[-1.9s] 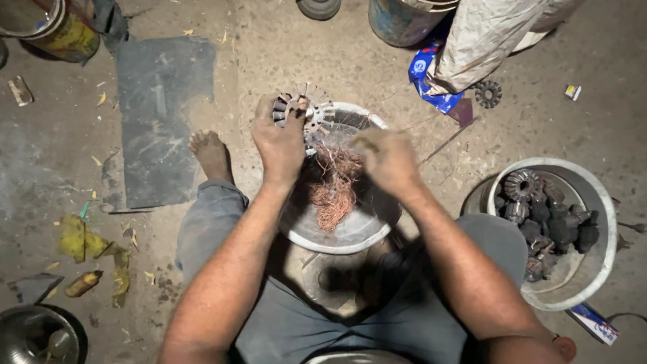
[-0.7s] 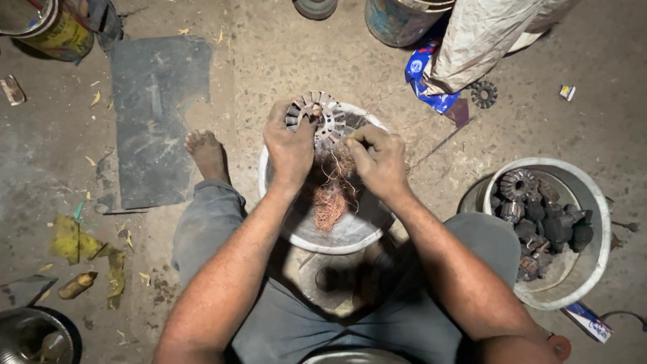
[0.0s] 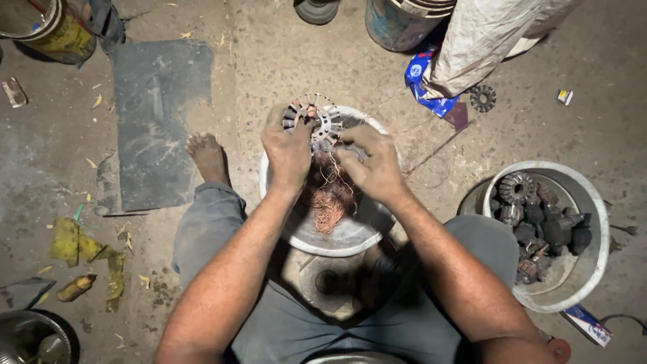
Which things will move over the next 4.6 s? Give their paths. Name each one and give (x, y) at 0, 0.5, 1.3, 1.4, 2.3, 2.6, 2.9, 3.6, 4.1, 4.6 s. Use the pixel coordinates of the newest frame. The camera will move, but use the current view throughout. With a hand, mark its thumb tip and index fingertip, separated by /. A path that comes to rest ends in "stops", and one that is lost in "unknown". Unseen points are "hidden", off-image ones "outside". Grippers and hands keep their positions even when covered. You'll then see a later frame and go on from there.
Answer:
right hand: (345, 150)/(342, 140) (339, 160)/(335, 153) (345, 151)/(342, 135) (347, 145)/(346, 133) (357, 151)/(357, 155) (350, 152)/(345, 142) (341, 154)/(340, 148) (343, 156)/(340, 147) (346, 156)/(340, 148) (346, 147)/(345, 138)

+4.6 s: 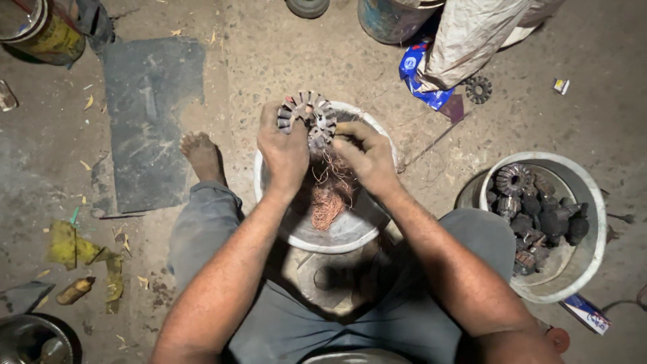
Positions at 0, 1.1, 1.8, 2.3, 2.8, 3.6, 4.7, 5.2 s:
right hand: (338, 142)/(336, 133) (336, 160)/(337, 158) (343, 142)/(339, 140) (336, 151)/(332, 149) (345, 145)/(341, 145) (336, 151)/(331, 147) (338, 157)/(338, 157) (342, 151)/(343, 153)

